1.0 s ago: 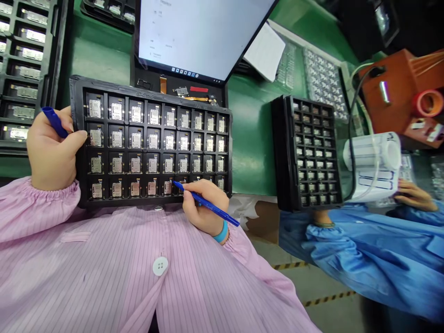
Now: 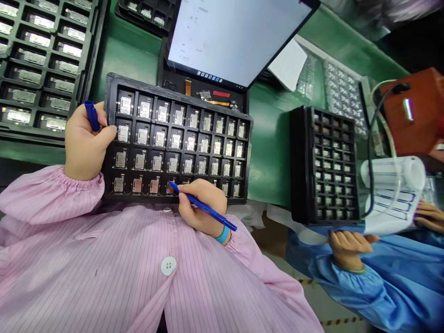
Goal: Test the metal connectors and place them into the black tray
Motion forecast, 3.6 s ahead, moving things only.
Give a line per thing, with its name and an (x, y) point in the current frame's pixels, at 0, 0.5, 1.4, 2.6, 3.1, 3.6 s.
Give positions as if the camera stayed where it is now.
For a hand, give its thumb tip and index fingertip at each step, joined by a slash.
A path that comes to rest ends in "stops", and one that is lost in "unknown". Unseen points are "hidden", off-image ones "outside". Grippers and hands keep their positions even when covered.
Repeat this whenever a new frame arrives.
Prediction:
black compartment tray of connectors: (179, 145) (180, 146) (177, 148) (177, 148) (182, 151) (197, 158)
blue marker pen: (203, 206) (193, 204) (173, 202) (160, 203) (245, 218) hidden
blue marker cap: (92, 116) (94, 116) (99, 117) (100, 117) (97, 115) (178, 192)
left hand: (115, 134)/(102, 124) (116, 133)/(103, 125) (116, 131)/(105, 125) (115, 131)/(106, 126) (116, 126)/(108, 115) (178, 194)/(186, 187)
right hand: (181, 192)/(176, 192) (171, 191)/(166, 191) (151, 189)/(144, 189) (139, 190)/(130, 189) (213, 193)/(216, 187) unknown

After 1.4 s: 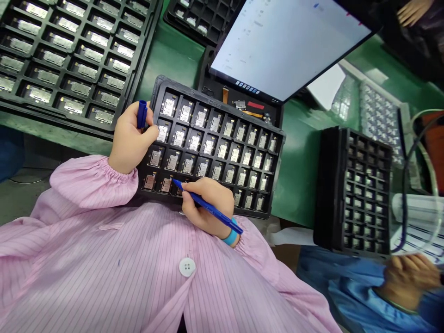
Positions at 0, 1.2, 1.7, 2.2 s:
black compartment tray of connectors: (212, 154) (213, 154) (215, 157) (242, 168)
blue marker pen: (208, 207) (196, 206) (282, 235) hidden
blue marker cap: (142, 115) (143, 115) (142, 112) (218, 199)
left hand: (154, 130)/(148, 124) (152, 130)/(148, 124) (156, 125)/(151, 114) (218, 201)/(226, 195)
right hand: (184, 191)/(178, 190) (173, 190)/(167, 189) (246, 204)/(252, 199) unknown

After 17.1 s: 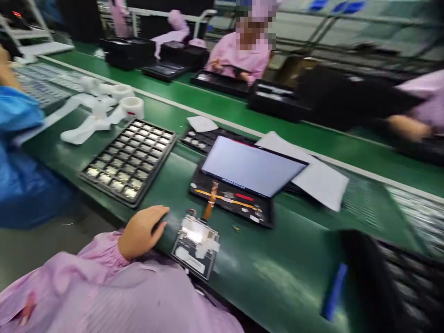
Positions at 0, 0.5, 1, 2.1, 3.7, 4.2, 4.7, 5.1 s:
left hand: (159, 221)/(167, 211) (131, 184)/(134, 182) (135, 186)/(135, 181) (145, 169)/(144, 169) unknown

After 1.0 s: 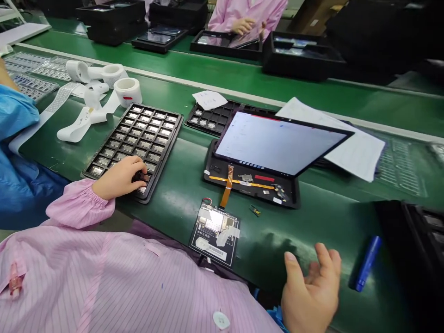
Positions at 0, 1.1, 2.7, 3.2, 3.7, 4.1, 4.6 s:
left hand: (145, 182)/(145, 176) (154, 163)/(152, 163) unknown

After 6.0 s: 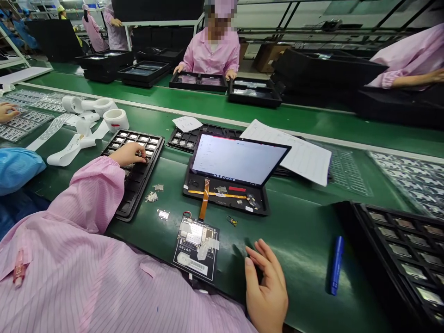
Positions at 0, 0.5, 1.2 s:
small metal connector: hidden (146, 159) (166, 183)
left hand: (146, 161)/(144, 159) (149, 160)/(148, 162) (151, 155)/(149, 151)

